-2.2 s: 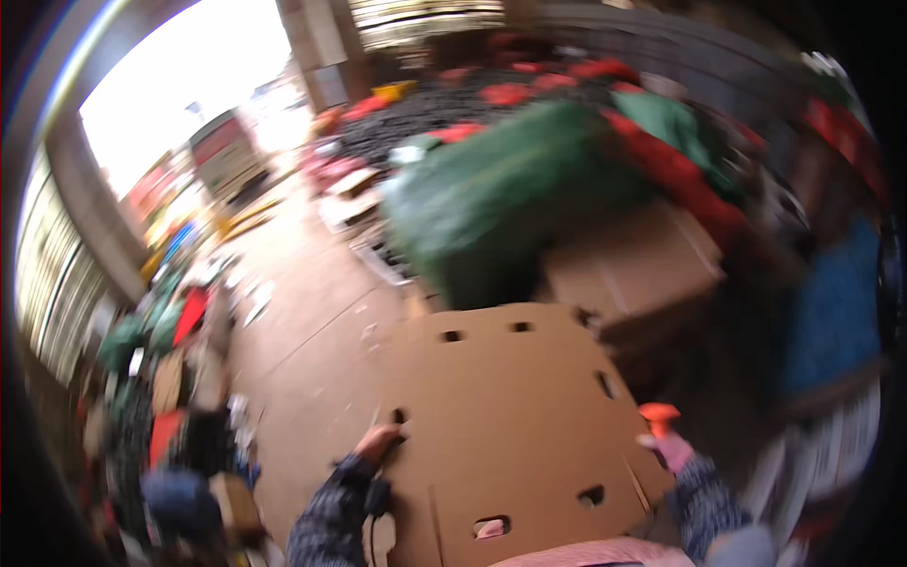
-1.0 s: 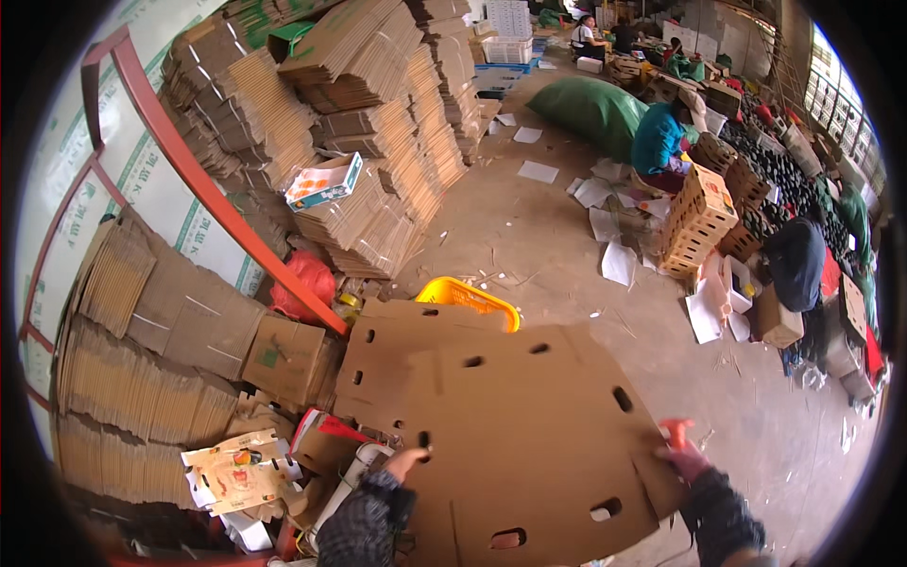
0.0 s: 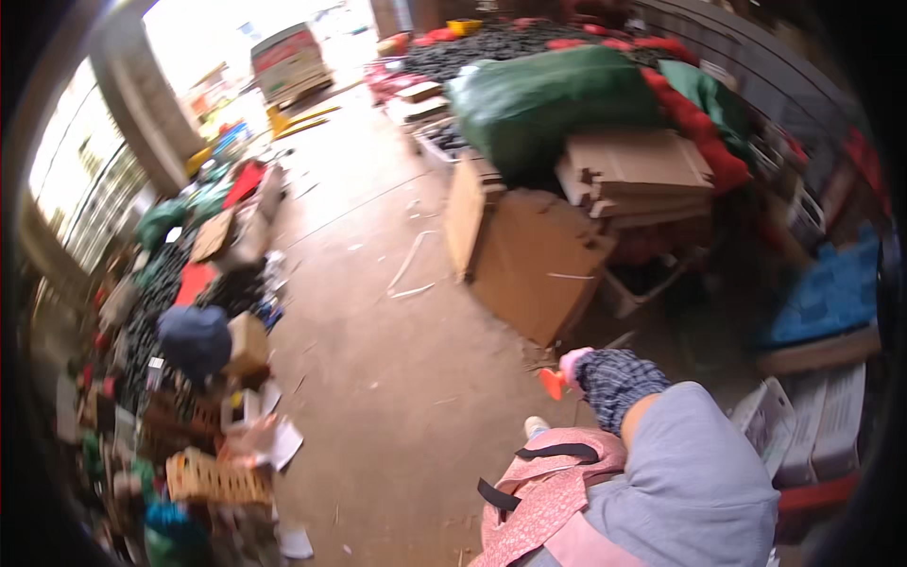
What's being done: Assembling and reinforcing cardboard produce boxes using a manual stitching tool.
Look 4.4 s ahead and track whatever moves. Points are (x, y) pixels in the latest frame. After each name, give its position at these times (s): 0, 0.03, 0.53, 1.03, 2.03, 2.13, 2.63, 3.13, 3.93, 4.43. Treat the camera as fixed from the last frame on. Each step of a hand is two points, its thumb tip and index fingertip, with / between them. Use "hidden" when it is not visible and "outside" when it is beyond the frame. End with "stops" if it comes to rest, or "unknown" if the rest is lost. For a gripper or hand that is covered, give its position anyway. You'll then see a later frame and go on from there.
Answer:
orange-handled metal punch tool: (558, 381) (575, 379) (673, 392) (605, 295) (573, 315) (580, 313) (575, 301) (595, 311) (576, 276) (510, 273)
stack of unpunched cardboard blanks: (536, 272) (536, 272) (536, 272) (536, 272) (509, 265) (504, 265) (497, 261) (509, 277) (511, 297) (492, 299)
left hand: (368, 548)/(369, 544) (366, 535)/(367, 532) (443, 327)/(441, 326) (502, 277)/(518, 254) (532, 239)/(544, 227) (528, 240)/(539, 228) (531, 235)/(536, 231) (535, 242)/(542, 232) (538, 263)/(542, 259) (535, 265)/(543, 263)
right hand: (563, 387)/(558, 382) (586, 386)/(581, 382) (661, 409)/(669, 411) (598, 295)/(604, 297) (579, 313)/(576, 312) (583, 313)/(584, 316) (568, 295)/(564, 304) (588, 308)/(584, 313) (572, 280)/(573, 281) (512, 276)/(517, 281)

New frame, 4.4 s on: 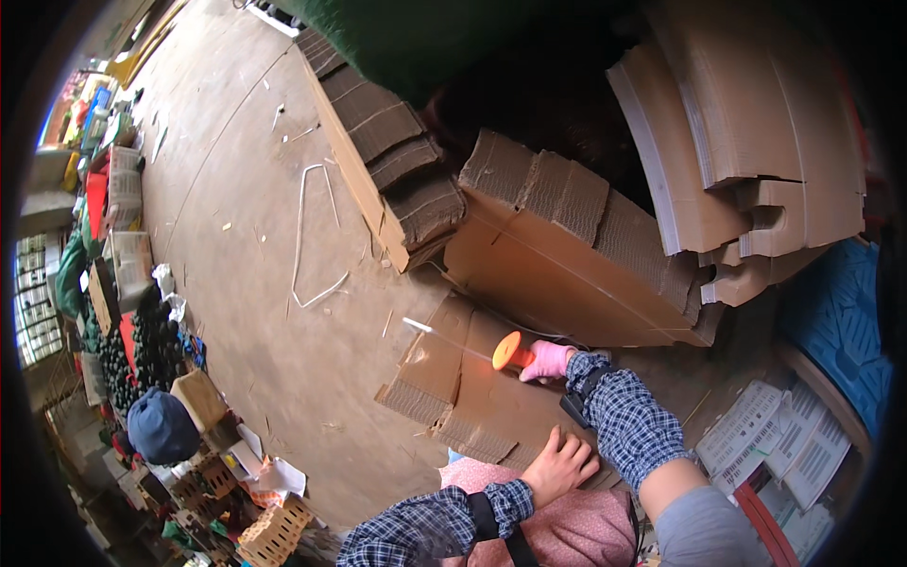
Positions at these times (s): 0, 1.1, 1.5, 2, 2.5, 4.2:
orange-handled metal punch tool: (517, 356) (628, 368) (590, 305) (605, 300) (625, 308) (601, 471)
stack of unpunched cardboard blanks: (489, 397) (502, 390) (502, 390) (502, 390) (502, 390) (514, 412)
white plastic bundle strap: (567, 271) (568, 288) (557, 281) (577, 284) (590, 292) (506, 330)
left hand: (577, 471)/(592, 456) (576, 291)/(579, 294) (563, 287)/(578, 288) (585, 287)/(599, 284) (595, 292)/(607, 295) (497, 303)/(495, 307)
right hand: (524, 380)/(530, 375) (623, 370)/(634, 350) (580, 305)/(597, 298) (587, 305)/(607, 292) (601, 313)/(611, 298) (600, 480)/(592, 447)

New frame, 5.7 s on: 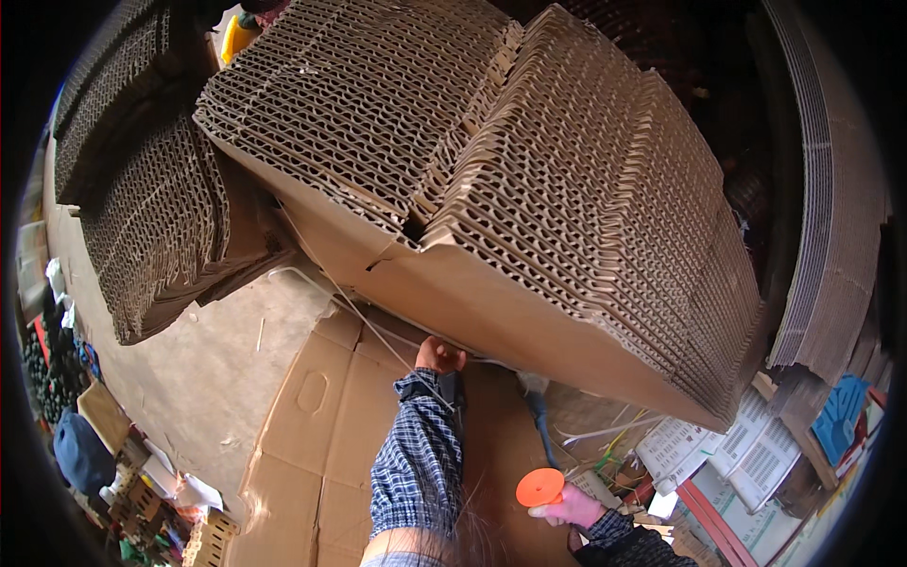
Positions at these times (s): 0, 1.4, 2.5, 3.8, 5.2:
orange-handled metal punch tool: (544, 492) (539, 524) (623, 466) (605, 502) (693, 429)
stack of unpunched cardboard blanks: (404, 461) (451, 493) (532, 497) (532, 497) (593, 436)
white plastic bundle strap: (425, 354) (444, 358) hidden hidden hidden
left hand: (439, 332)/(442, 336) (411, 427)/(403, 389) (549, 426)/(609, 312) (565, 456)/(579, 358) (611, 403)/(665, 318)
right hand: (531, 512)/(530, 503) (538, 534)/(540, 510) (625, 470)/(664, 406) (613, 484)/(651, 453) (682, 427)/(675, 414)

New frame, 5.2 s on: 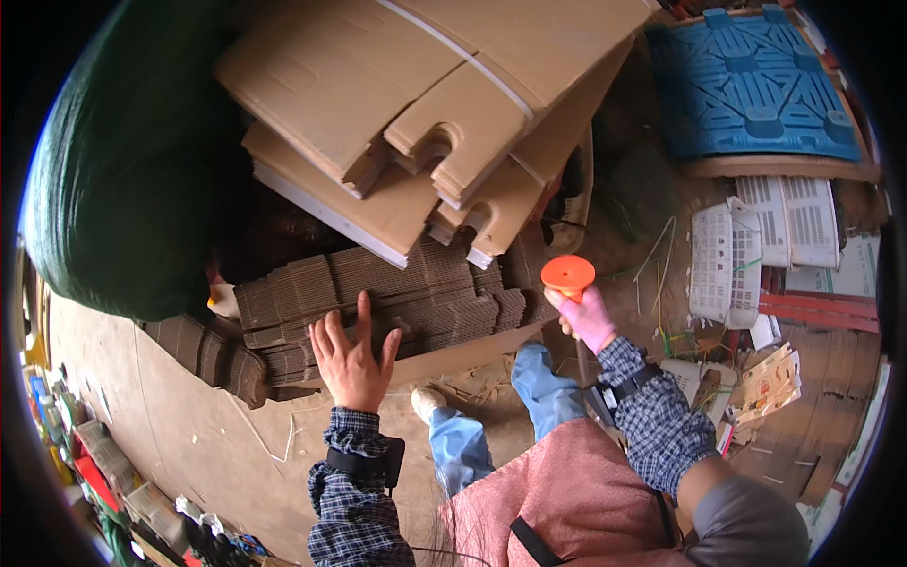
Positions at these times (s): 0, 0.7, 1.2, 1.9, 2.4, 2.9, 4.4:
orange-handled metal punch tool: (571, 288) (571, 325) (592, 399) (585, 411) (584, 398) (589, 402) (649, 565)
stack of unpunched cardboard blanks: (411, 347) (429, 368) (432, 422) (439, 422) (432, 419) (428, 420) (612, 504)
left hand: (391, 331)/(363, 295) (386, 381)/(371, 355) (298, 433)/(284, 415) (283, 461)/(290, 446) (273, 453)/(274, 437) (271, 440)/(287, 441) (539, 485)/(533, 497)
right hand: (549, 296)/(549, 290) (560, 338)/(552, 301) (579, 421)/(570, 378) (569, 433)/(570, 389) (565, 419)/(567, 391) (570, 426)/(574, 387) (638, 564)/(646, 546)

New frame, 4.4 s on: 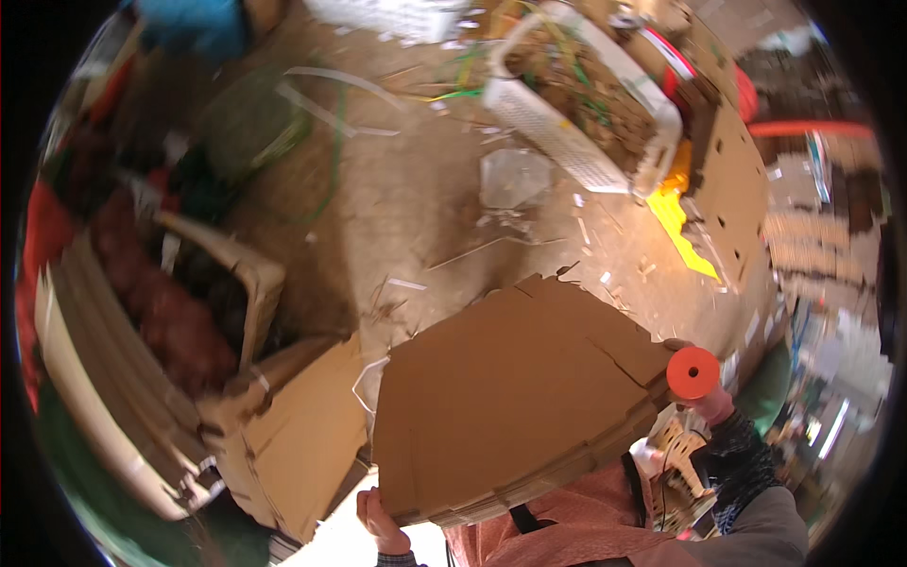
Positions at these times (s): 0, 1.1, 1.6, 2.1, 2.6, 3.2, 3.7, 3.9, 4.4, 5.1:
orange-handled metal punch tool: (693, 377) (662, 376) (654, 384) (641, 382) (671, 358) (725, 10) (704, 39) (703, 75) (678, 120) (675, 109)
stack of unpunched cardboard blanks: (510, 400) (574, 300) (563, 295) (552, 291) (539, 294) outside (584, 28) (577, 77) (538, 108) (546, 92)
left hand: (372, 489)/(381, 499) (454, 217)/(450, 231) (452, 221)/(451, 236) (444, 201)/(442, 211) (385, 220)/(378, 231) (179, 125)/(148, 84) (471, 115)/(474, 118) (556, 208)/(552, 205) (570, 227)/(562, 225) (495, 144)/(487, 155)
right hand: (666, 398)/(667, 349) (651, 365)/(646, 364) (650, 366)/(646, 369) (638, 367)/(633, 362) (662, 341)/(661, 332) outside/(700, 4) (692, 31)/(686, 24) (692, 75)/(688, 70) (669, 117)/(669, 119) (665, 103)/(663, 106)

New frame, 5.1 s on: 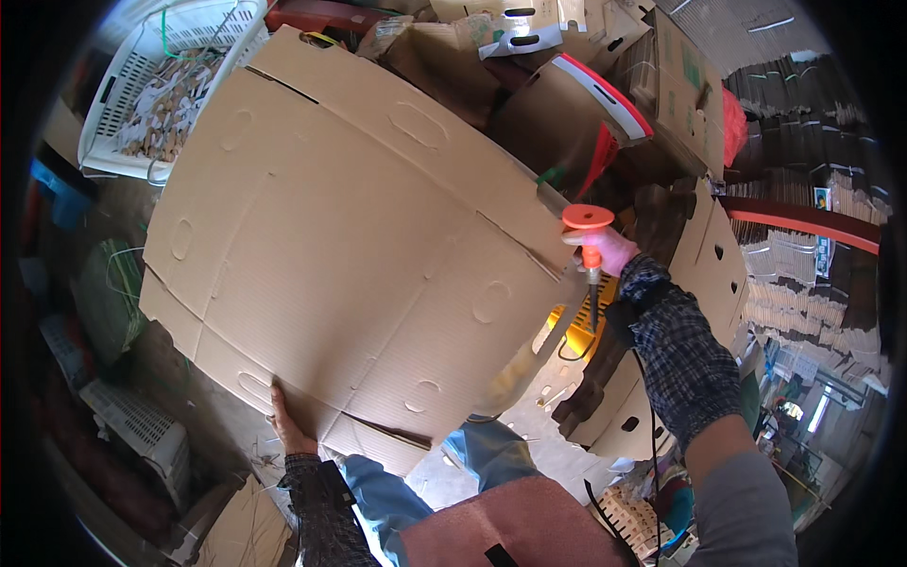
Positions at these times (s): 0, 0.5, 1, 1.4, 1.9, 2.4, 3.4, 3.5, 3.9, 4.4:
orange-handled metal punch tool: (590, 241) (690, 264) (734, 480) (638, 463) (504, 428) (523, 431) (538, 419) (555, 478) (438, 502) outside
stack of unpunched cardboard blanks: (354, 248) (387, 245) (394, 245) (409, 247) (418, 252) (435, 241) (437, 219) (433, 202) stops
left hand: (270, 389)/(283, 374) (337, 394)/(347, 379) (367, 408)/(376, 410) (278, 252)/(247, 211) (232, 172)/(240, 178) (243, 162)/(244, 167) (275, 150)/(256, 132) (291, 215)/(262, 153) (337, 290)/(319, 241) (341, 295)/(319, 245)
right hand: (570, 235)/(569, 232) (682, 241)/(690, 232) (752, 454)/(761, 437) (619, 436)/(618, 444) (493, 421)/(493, 408) (509, 425)/(510, 411) (525, 411)/(528, 413) (534, 457)/(549, 455) (396, 469)/(417, 478) outside

